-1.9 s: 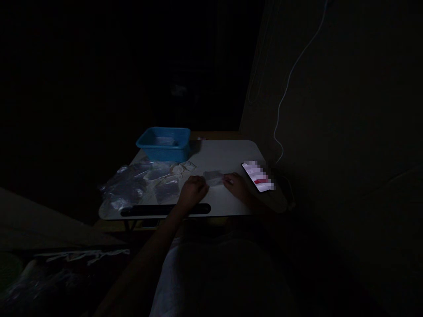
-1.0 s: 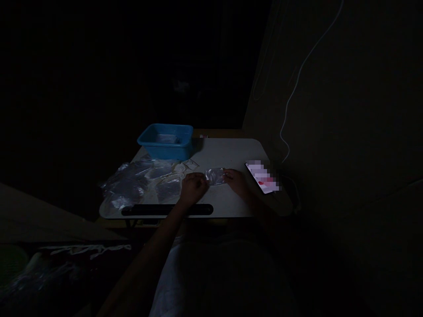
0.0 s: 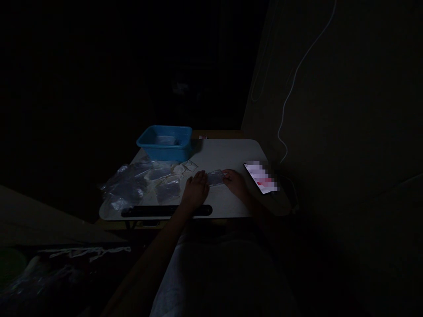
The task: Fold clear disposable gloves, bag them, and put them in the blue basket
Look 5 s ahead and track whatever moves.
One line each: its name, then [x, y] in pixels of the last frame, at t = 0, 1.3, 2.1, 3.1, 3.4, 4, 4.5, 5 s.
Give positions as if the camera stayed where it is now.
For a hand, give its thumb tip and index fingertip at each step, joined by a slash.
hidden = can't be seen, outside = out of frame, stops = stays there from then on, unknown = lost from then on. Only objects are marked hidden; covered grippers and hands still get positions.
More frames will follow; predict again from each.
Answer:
left hand: [207, 184]/[208, 175] [207, 187]/[208, 175] [208, 185]/[207, 175] [207, 185]/[205, 174] [207, 183]/[205, 172] [224, 181]/[217, 173] stops
right hand: [223, 178]/[220, 173] [208, 188]/[207, 177] [220, 183]/[222, 173] [212, 186]/[212, 174] [210, 191]/[213, 174] [215, 190]/[210, 175] stops

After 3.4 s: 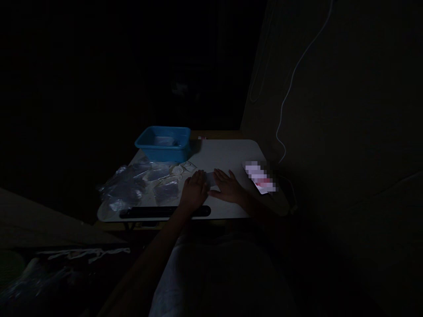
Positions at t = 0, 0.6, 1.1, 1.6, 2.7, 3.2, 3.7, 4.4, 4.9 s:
left hand: [205, 184]/[204, 172] [223, 181]/[216, 173] [221, 181]/[214, 174] [223, 181]/[214, 173] [211, 181]/[209, 173] [209, 180]/[208, 173] [208, 184]/[208, 173] stops
right hand: [209, 191]/[212, 174] [214, 190]/[209, 175] [213, 191]/[210, 175] [213, 191]/[211, 175] [210, 192]/[212, 175] [210, 191]/[212, 174] [211, 191]/[215, 172] [225, 184]/[222, 184] [223, 183]/[220, 182]

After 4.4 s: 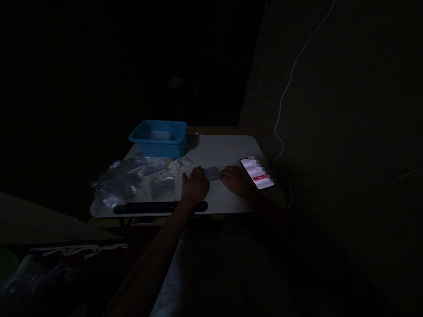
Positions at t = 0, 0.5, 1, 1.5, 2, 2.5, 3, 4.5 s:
small clear bag with folded glove: [211, 173] [211, 173] [211, 173] [212, 175] [211, 179] [211, 177] [208, 175] [162, 138]
left hand: [206, 180]/[204, 168] [206, 180]/[204, 168] [206, 180]/[204, 169] [208, 181]/[207, 167] [201, 174]/[202, 175] [202, 175]/[202, 176] [198, 174]/[199, 175] [151, 141]/[157, 141]
right hand: [222, 180]/[220, 180] [221, 179]/[217, 178] [221, 177]/[217, 176] [220, 178]/[216, 178] [220, 173]/[219, 176] [218, 173]/[218, 174] [215, 170]/[218, 176] [168, 137]/[168, 138]

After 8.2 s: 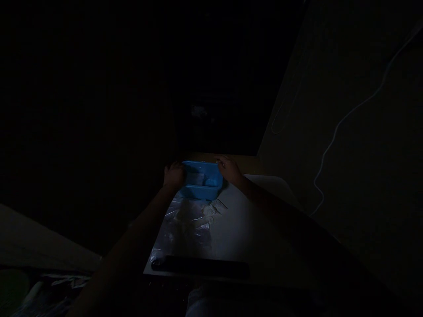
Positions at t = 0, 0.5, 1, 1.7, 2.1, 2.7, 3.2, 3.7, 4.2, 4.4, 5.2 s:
clear disposable glove: [196, 231] [198, 228] [217, 235] [248, 220] [246, 228] [249, 229] [252, 242] [255, 241] [254, 239] [255, 239] [254, 236]
left hand: [184, 172]/[186, 170] [188, 204]/[190, 193] [215, 229]/[215, 220] [228, 216]/[227, 212] [232, 219]/[225, 218] [226, 217]/[220, 221] [228, 231]/[225, 239] [236, 245]/[241, 233] [232, 227]/[231, 233] [229, 229]/[231, 232] [236, 243]/[236, 243]
right hand: [219, 163]/[211, 158] [212, 230]/[206, 227] [225, 232]/[223, 233] [264, 204]/[259, 203] [257, 221]/[254, 202] [267, 210]/[271, 218] [267, 216]/[269, 223] [269, 230]/[263, 227] [270, 215]/[275, 221] [275, 212]/[276, 211] [249, 236]/[242, 231]

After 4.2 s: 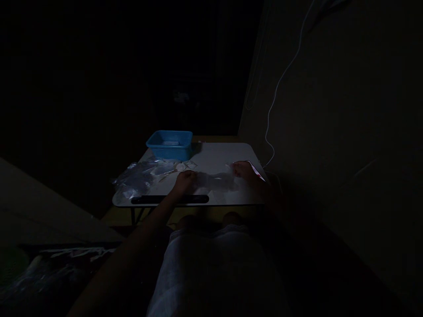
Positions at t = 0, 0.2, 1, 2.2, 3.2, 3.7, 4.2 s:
left hand: [197, 174]/[197, 178] [196, 177]/[198, 179] [199, 184]/[200, 185] [207, 190]/[209, 184] [209, 203]/[204, 185] unknown
right hand: [229, 165]/[233, 169] [232, 162]/[233, 162] [212, 182]/[209, 180] [219, 189]/[214, 183] [226, 170]/[226, 172] [228, 172]/[226, 172] [222, 177]/[222, 177]

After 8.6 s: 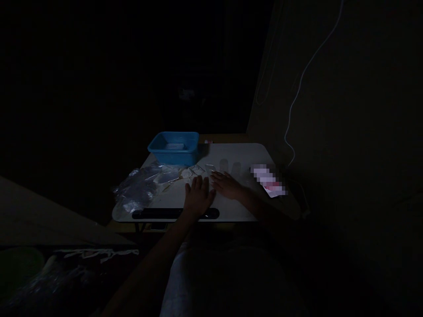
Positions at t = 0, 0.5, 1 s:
left hand: [213, 190]/[206, 178] [197, 182]/[194, 180] [195, 181]/[192, 184]
right hand: [211, 184]/[207, 177] [236, 187]/[232, 180] [236, 185]/[232, 177]

